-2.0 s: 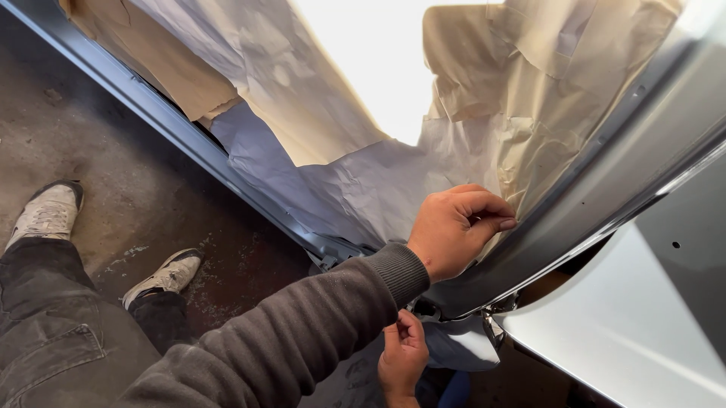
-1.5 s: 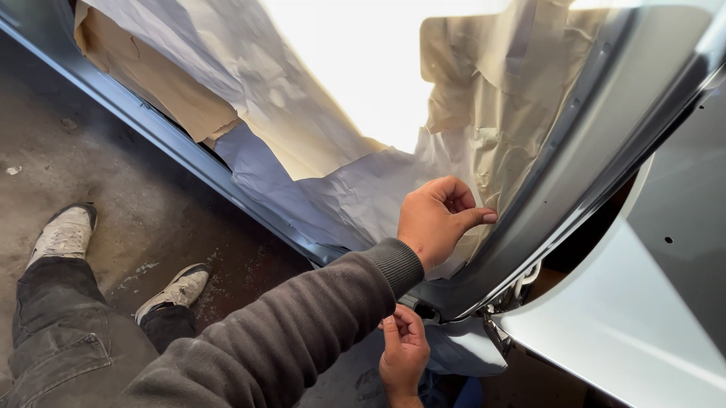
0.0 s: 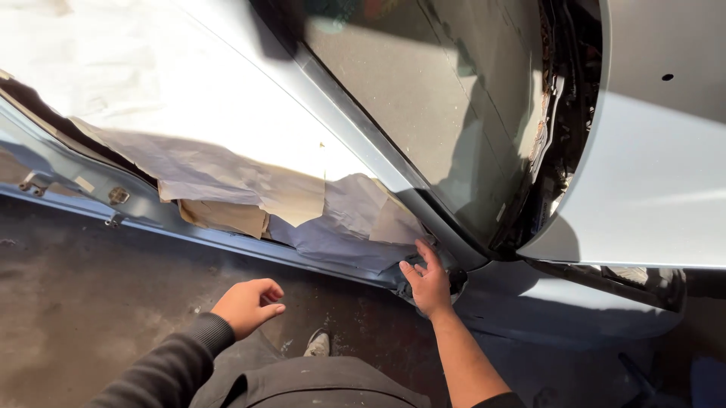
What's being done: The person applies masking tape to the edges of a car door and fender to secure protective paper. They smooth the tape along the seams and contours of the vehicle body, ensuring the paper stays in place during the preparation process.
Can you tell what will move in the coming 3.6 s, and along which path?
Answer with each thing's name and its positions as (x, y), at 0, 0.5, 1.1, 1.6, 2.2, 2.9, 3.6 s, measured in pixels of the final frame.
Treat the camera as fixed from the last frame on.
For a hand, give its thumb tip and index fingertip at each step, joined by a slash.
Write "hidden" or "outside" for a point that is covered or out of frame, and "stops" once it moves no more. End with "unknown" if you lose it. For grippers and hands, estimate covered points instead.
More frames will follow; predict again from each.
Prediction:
roll of cream masking tape: hidden outside outside outside (282, 272) outside outside
left hand: (278, 310)/(277, 300) (151, 307)/(150, 296) (72, 109)/(59, 100) outside (237, 243)/(251, 242) outside outside
right hand: (403, 266)/(418, 244) (410, 248)/(432, 231) (369, 255)/(374, 249) (281, 93)/(289, 59) (238, 336)/(280, 326) outside outside

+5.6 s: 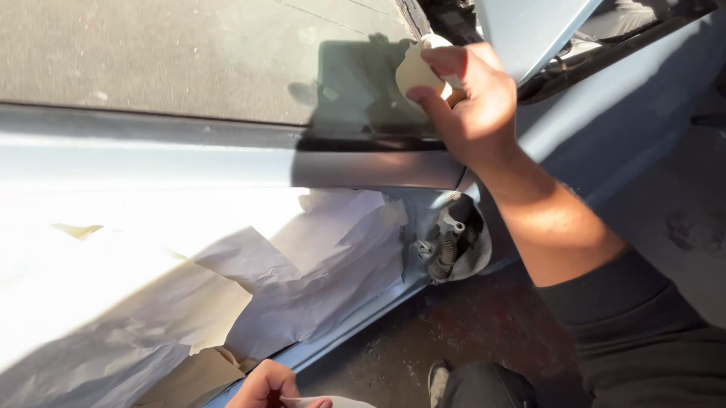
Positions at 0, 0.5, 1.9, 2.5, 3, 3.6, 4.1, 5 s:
roll of cream masking tape: (425, 70) (470, 70) stops
long strip of masking tape: (331, 402) (359, 350) (369, 217) (372, 213) (379, 222) (368, 221) (360, 224) (343, 234)
left hand: (327, 400)/(286, 406) (339, 346)/(311, 353) (334, 220)/(324, 234) (337, 214)/(325, 230) (333, 205)/(323, 212) (337, 201)/(324, 208) (334, 205)/(318, 207) (318, 209)/(300, 226)
right hand: (417, 94)/(424, 60) (435, 395)/(413, 323) (403, 199)/(404, 196) (407, 195)/(410, 209) (421, 235)/(433, 231) (386, 251)/(388, 251) (383, 262)/(374, 253) (389, 258)/(361, 267)

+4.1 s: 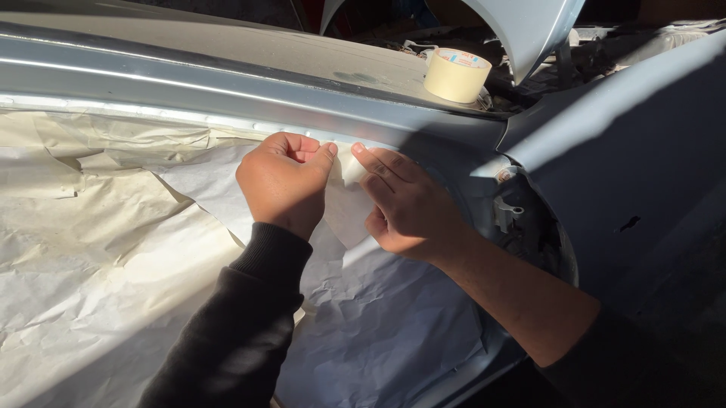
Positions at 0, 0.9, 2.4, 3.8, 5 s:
long strip of masking tape: (349, 162) (326, 154) (327, 155) (318, 146) (343, 158)
left hand: (328, 152)/(315, 158) (310, 147)/(295, 159) (354, 214)/(309, 174) (325, 156)/(306, 145) (324, 167)/(363, 150)
right hand: (380, 201)/(361, 178) (370, 170)/(339, 170) (379, 228)/(354, 165) (381, 235)/(362, 166) (397, 244)/(385, 179)

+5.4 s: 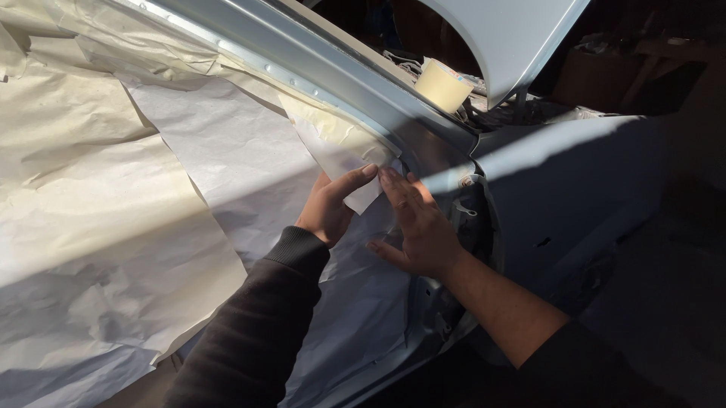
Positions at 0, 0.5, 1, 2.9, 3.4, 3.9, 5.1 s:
roll of cream masking tape: (444, 86) (444, 86) (435, 66) hidden hidden (433, 384) (430, 374)
left hand: (369, 169)/(373, 152) (331, 149)/(272, 124) (372, 160)/(326, 107) (307, 120)/(283, 94) (304, 142)/(293, 98) (278, 131)/(264, 82) (400, 357)/(402, 356)
right hand: (363, 243)/(379, 177) (420, 162)/(421, 155) (445, 79)/(448, 65) unknown

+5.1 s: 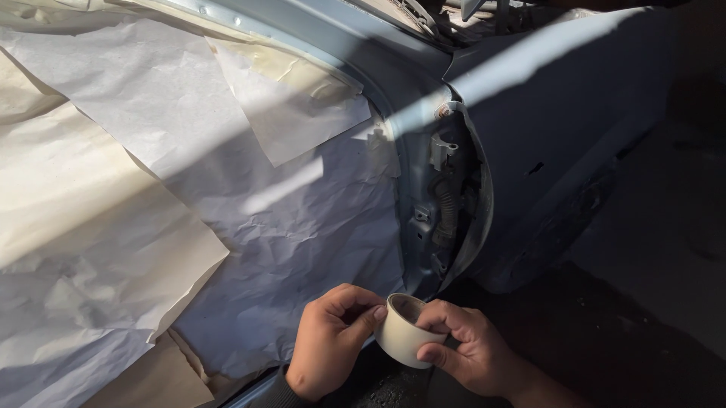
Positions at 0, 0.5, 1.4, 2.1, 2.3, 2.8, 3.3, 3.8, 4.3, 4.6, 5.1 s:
roll of cream masking tape: (411, 330) (413, 316) (407, 314) (428, 281) (450, 275) (385, 234) (362, 203) (359, 203) (352, 215) (382, 236) (389, 228)
short strip of masking tape: hidden hidden hidden (386, 278) (385, 229) (378, 156) (377, 141) (376, 137) (373, 140) (380, 137) (377, 131)
left hand: (381, 315)/(383, 313) (375, 308)/(376, 310) (376, 308)/(374, 307) (359, 270)/(357, 266) (346, 211)/(352, 202) (370, 146)/(361, 131) (368, 117)/(360, 114) (370, 114)/(364, 115) (371, 112)/(363, 109) (370, 108)/(361, 104) (367, 106)/(356, 105)
right hand: (418, 354)/(417, 340) (429, 338)/(427, 321) (410, 335)/(415, 319) (415, 277)/(417, 280) (437, 304)/(441, 298) (426, 175)/(375, 186) (387, 147)/(376, 173) (384, 143)/(367, 164) (382, 157)/(362, 176) (379, 201)/(392, 145) (391, 187)/(389, 127)

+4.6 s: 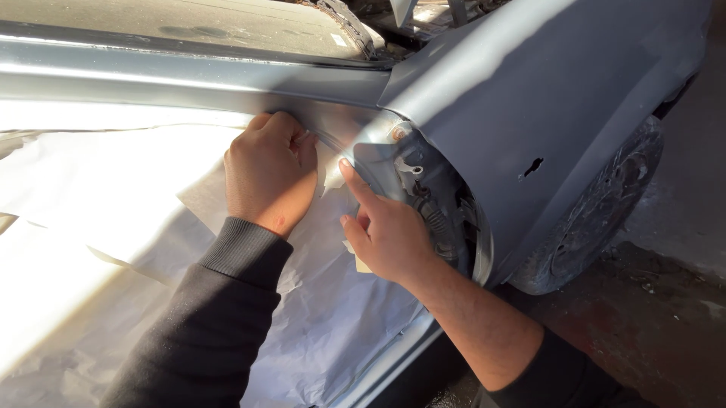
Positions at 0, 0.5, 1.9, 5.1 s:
short strip of masking tape: (330, 165) (324, 161) (326, 167) (282, 155)
left hand: (310, 143)/(299, 144) (306, 143)/(295, 146) (309, 145)/(310, 155) (334, 197)/(317, 165)
right hand: (351, 224)/(347, 168) (359, 207)/(333, 154) (365, 210)/(343, 170) unknown

